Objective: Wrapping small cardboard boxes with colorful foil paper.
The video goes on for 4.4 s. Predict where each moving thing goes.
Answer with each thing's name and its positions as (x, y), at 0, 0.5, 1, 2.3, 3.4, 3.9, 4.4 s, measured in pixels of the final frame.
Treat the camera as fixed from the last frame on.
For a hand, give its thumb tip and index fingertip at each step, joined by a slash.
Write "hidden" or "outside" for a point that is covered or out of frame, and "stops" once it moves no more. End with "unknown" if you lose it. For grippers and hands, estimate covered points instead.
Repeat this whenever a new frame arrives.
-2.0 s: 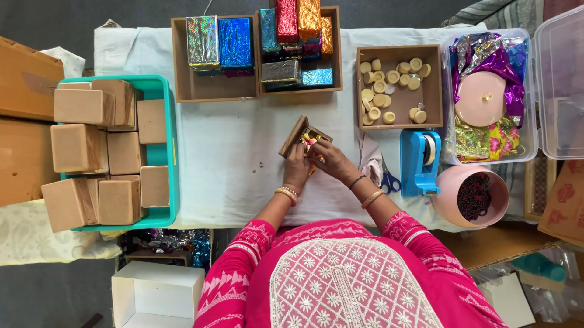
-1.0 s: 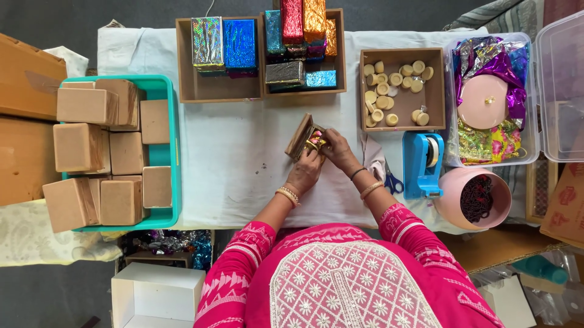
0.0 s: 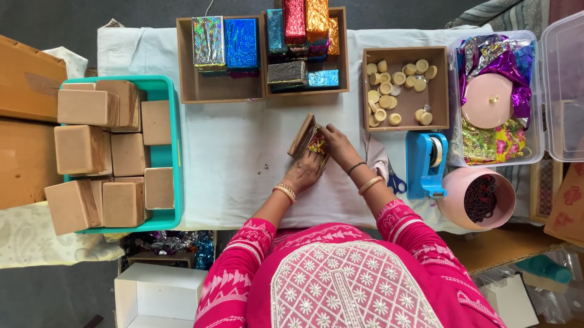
left hand: (323, 167)/(320, 159) (324, 168)/(318, 155) (325, 170)/(317, 156) (322, 173)/(319, 160) (314, 172)/(312, 153) (314, 172)/(312, 155) (300, 160)/(303, 147)
right hand: (326, 141)/(318, 128) (335, 133)/(333, 126) (341, 127)/(341, 121) (328, 152)/(323, 135) (337, 143)/(334, 132) (328, 155)/(327, 150) (322, 148)/(317, 136)

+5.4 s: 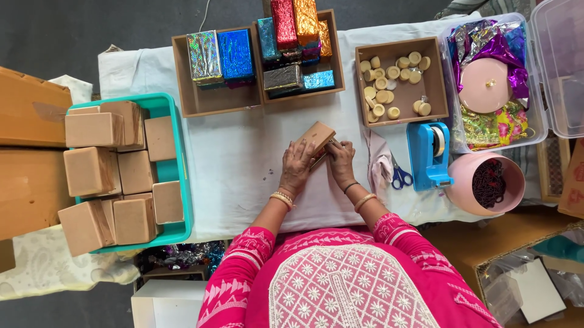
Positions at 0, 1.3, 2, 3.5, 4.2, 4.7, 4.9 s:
left hand: (311, 159)/(313, 142) (319, 169)/(318, 131) (312, 169)/(316, 134) (306, 160)/(300, 143) (302, 156)/(295, 143) (306, 165)/(298, 150) (304, 158)/(302, 152)
right hand: (327, 151)/(323, 145) (337, 147)/(340, 145) (333, 143)/(332, 139) (321, 159)/(321, 139) (317, 144)/(322, 137) (322, 162)/(326, 141) (330, 158)/(331, 139)

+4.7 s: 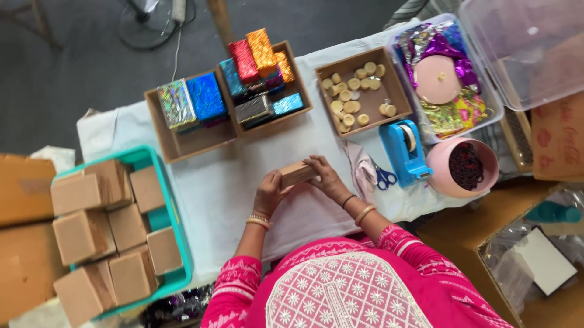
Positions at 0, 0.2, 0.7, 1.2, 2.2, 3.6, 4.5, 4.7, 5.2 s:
small brown cardboard box: (297, 174) (299, 169) (295, 164) (278, 162) hidden (283, 164) stops
magenta and silver foil sheet: hidden hidden hidden hidden hidden (437, 60) (451, 59) (453, 61) (475, 45)
round pink lid with gold knob: (436, 80) (436, 80) (436, 80) (436, 80) (413, 85) (427, 83) (434, 79) (444, 66) (432, 76)
pale pink cloth: (360, 170) (360, 170) (360, 170) (359, 172) (372, 170) stops
left hand: (292, 186)/(281, 174) (288, 180)/(285, 175) (281, 177)/(284, 167) (267, 181)/(270, 169) (381, 91)/(389, 82) (428, 31)/(446, 25) (433, 36)/(435, 34) (431, 37)/(434, 36) (465, 11)/(463, 10)
right hand: (306, 181)/(304, 160) (312, 175)/(310, 157) (316, 187)/(311, 171) (355, 166)/(354, 162) (401, 88)/(406, 86) (408, 90)/(410, 85) (416, 89)/(418, 84) (428, 73)/(431, 65) (418, 82)/(420, 68)

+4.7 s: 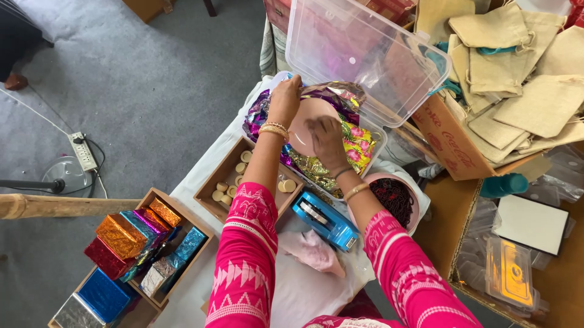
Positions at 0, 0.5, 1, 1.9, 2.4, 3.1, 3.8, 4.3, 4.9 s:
magenta and silver foil sheet: (332, 94) (333, 81) (306, 54) (273, 238) (257, 293) outside outside outside outside
round pink lid with gold knob: (313, 127) (314, 133) (314, 136) (309, 158) stops
left hand: (296, 87)/(298, 85) (300, 62)/(298, 62) (258, 55)/(258, 50) (280, 302)/(282, 290) outside outside outside outside outside
right hand: (311, 130)/(308, 121) (312, 135)/(304, 123) (313, 135)/(305, 126) (323, 213)/(308, 199) (315, 269)/(296, 262) (256, 325)/(256, 314) (257, 312)/(249, 303) (255, 321)/(245, 315) outside

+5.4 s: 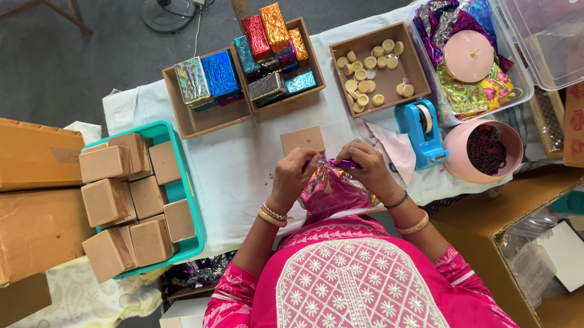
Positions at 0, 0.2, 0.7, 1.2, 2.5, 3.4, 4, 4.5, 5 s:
magenta and silver foil sheet: (333, 187) (334, 187) (320, 185) (301, 185) (297, 192) (295, 192) (295, 192) (293, 193) (288, 192)
left hand: (319, 159)/(315, 156) (313, 155)/(310, 154) (284, 171)/(282, 167) (278, 170)/(272, 155) (280, 166)/(277, 168) (289, 158)/(285, 154) (289, 154)/(288, 152) (288, 153)/(286, 153) (295, 157)/(292, 156)
right hand: (338, 168)/(339, 160) (343, 167)/(343, 160) (339, 145)/(336, 141) (316, 151)/(312, 148) (319, 154)/(320, 152) (303, 158)/(301, 142) (301, 159)/(299, 144) stops

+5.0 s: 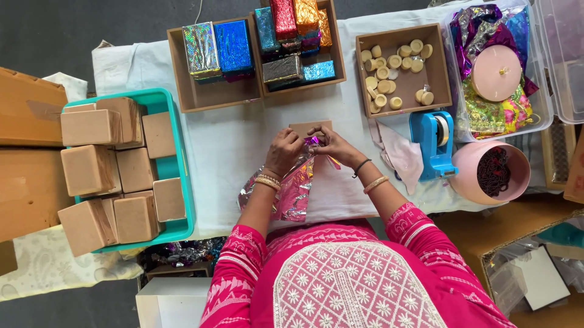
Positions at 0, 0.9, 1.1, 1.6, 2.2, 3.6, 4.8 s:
magenta and silver foil sheet: (292, 180) (305, 180) (306, 184) (315, 182) (301, 176) (316, 176) (340, 170)
left hand: (304, 145)/(302, 143) (305, 144)/(301, 140) (304, 143)/(302, 140) (314, 147)/(311, 141) (313, 143)/(310, 142) (317, 149)/(316, 144) (319, 148)/(318, 146)
right hand: (311, 150)/(308, 134) (312, 148)/(311, 135) (315, 146)/(311, 137) (318, 146)/(316, 132) (317, 149)/(318, 133) (329, 147)/(331, 133) (330, 146)/(335, 135)

